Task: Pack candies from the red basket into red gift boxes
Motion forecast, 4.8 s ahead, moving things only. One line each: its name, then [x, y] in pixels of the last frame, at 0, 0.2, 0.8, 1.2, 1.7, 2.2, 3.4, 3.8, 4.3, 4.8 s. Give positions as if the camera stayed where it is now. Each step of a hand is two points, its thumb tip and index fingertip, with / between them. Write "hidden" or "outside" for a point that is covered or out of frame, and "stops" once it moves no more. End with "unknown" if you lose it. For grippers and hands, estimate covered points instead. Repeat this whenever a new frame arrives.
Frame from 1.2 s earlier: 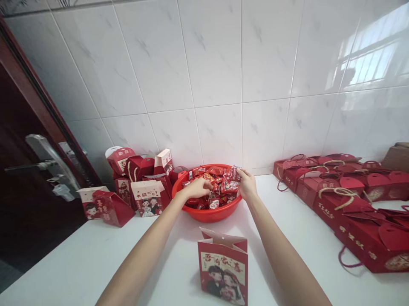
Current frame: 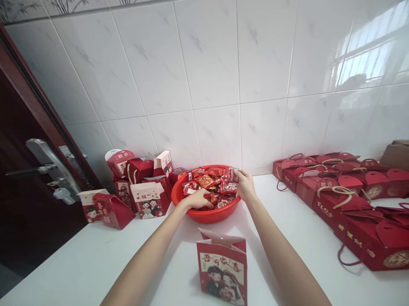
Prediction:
bunch of red and white wrapped candies: [230, 182] [230, 181] [230, 182] [230, 182] [230, 181] [230, 181] [229, 182] [229, 181] [225, 185] [218, 198]
right hand: [232, 169]/[235, 173] [232, 169]/[235, 172] [231, 170]/[234, 173] [231, 170]/[233, 173] [231, 170]/[233, 173] [231, 169]/[233, 174] [230, 171]/[233, 174] [230, 171]/[232, 174] [226, 175]/[227, 176] [218, 189]/[221, 189]

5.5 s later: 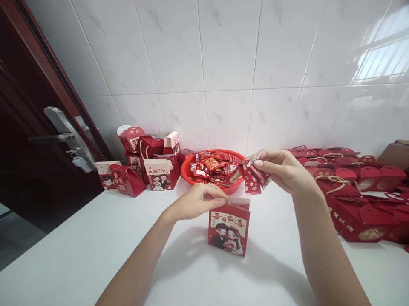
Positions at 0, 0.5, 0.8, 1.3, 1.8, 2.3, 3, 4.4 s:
red gift box with cartoon wedding couple: [228, 229] [229, 229] [229, 229] [229, 228] [230, 231] [230, 232] [233, 217] [243, 237]
bunch of red and white wrapped candies: [250, 175] [242, 192] [238, 189] [233, 194] [233, 195] [231, 198] hidden hidden
left hand: [228, 201]/[232, 203] [226, 217]/[237, 196] [224, 216]/[231, 194] [225, 218]/[231, 201] [224, 223]/[232, 195] [225, 222]/[233, 193] [227, 190]/[229, 188] [226, 206]/[227, 199]
right hand: [254, 163]/[253, 165] [237, 183]/[236, 188] [231, 181]/[232, 188] [225, 187]/[224, 194] [226, 192]/[230, 198] [226, 193]/[228, 200] [237, 174]/[236, 173] [248, 203]/[248, 202]

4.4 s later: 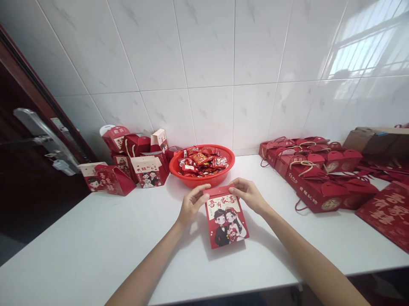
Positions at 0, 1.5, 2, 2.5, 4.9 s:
red gift box with cartoon wedding couple: [226, 218] [364, 227] [351, 213] hidden hidden
dark red gift box with gold characters: [115, 180] [115, 180] [115, 180] [115, 180] [208, 211]
left hand: [210, 193]/[212, 188] [208, 194]/[210, 194] [211, 199]/[213, 199] [181, 181]/[184, 179] [217, 176]/[220, 173]
right hand: [228, 188]/[230, 189] [401, 213]/[404, 220] unknown

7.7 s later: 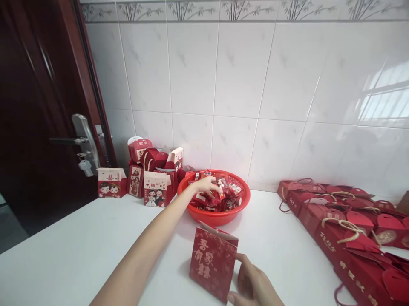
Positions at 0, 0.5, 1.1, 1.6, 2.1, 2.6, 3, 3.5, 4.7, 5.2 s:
bunch of red and orange wrapped candies: hidden hidden [211, 189] [215, 189] [217, 184] [226, 185] [231, 187] [231, 185] [234, 184] [236, 183]
left hand: [223, 195]/[219, 189] [213, 184]/[209, 186] [208, 189]/[212, 177] [211, 184]/[212, 181] [211, 185]/[212, 183] [213, 192]/[216, 183] [220, 215]/[225, 207] [221, 201]/[226, 189] [220, 190]/[224, 187] [228, 197]/[224, 197]
right hand: [223, 301]/[226, 261] [246, 246]/[239, 237] [213, 190]/[216, 188] [212, 188]/[218, 190] [219, 185]/[220, 182] [228, 183]/[234, 178] [233, 183]/[238, 177] [235, 182]/[240, 179] stops

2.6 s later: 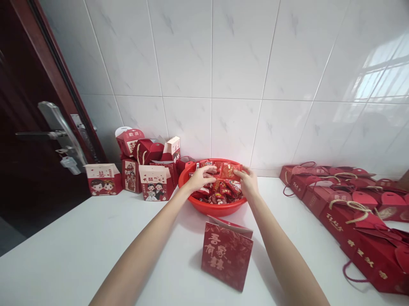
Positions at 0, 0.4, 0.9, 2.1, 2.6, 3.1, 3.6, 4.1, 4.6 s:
bunch of red and orange wrapped candies: [230, 173] [235, 174] [235, 173] [238, 171] [240, 170] [237, 172] [235, 172] [240, 174] [239, 174]
left hand: [217, 181]/[219, 172] [226, 204]/[230, 195] [226, 189]/[229, 177] [224, 179]/[227, 176] [232, 185]/[228, 185] [232, 172]/[226, 173] [227, 166]/[227, 165] [220, 198]/[227, 199] [222, 184]/[228, 183]
right hand: [233, 171]/[238, 165] [238, 170]/[242, 164] [240, 169]/[244, 166] [239, 170]/[244, 169] [240, 167]/[245, 168] [236, 167]/[241, 167] [234, 168]/[237, 168] [241, 166]/[245, 167] [241, 166]/[245, 167]

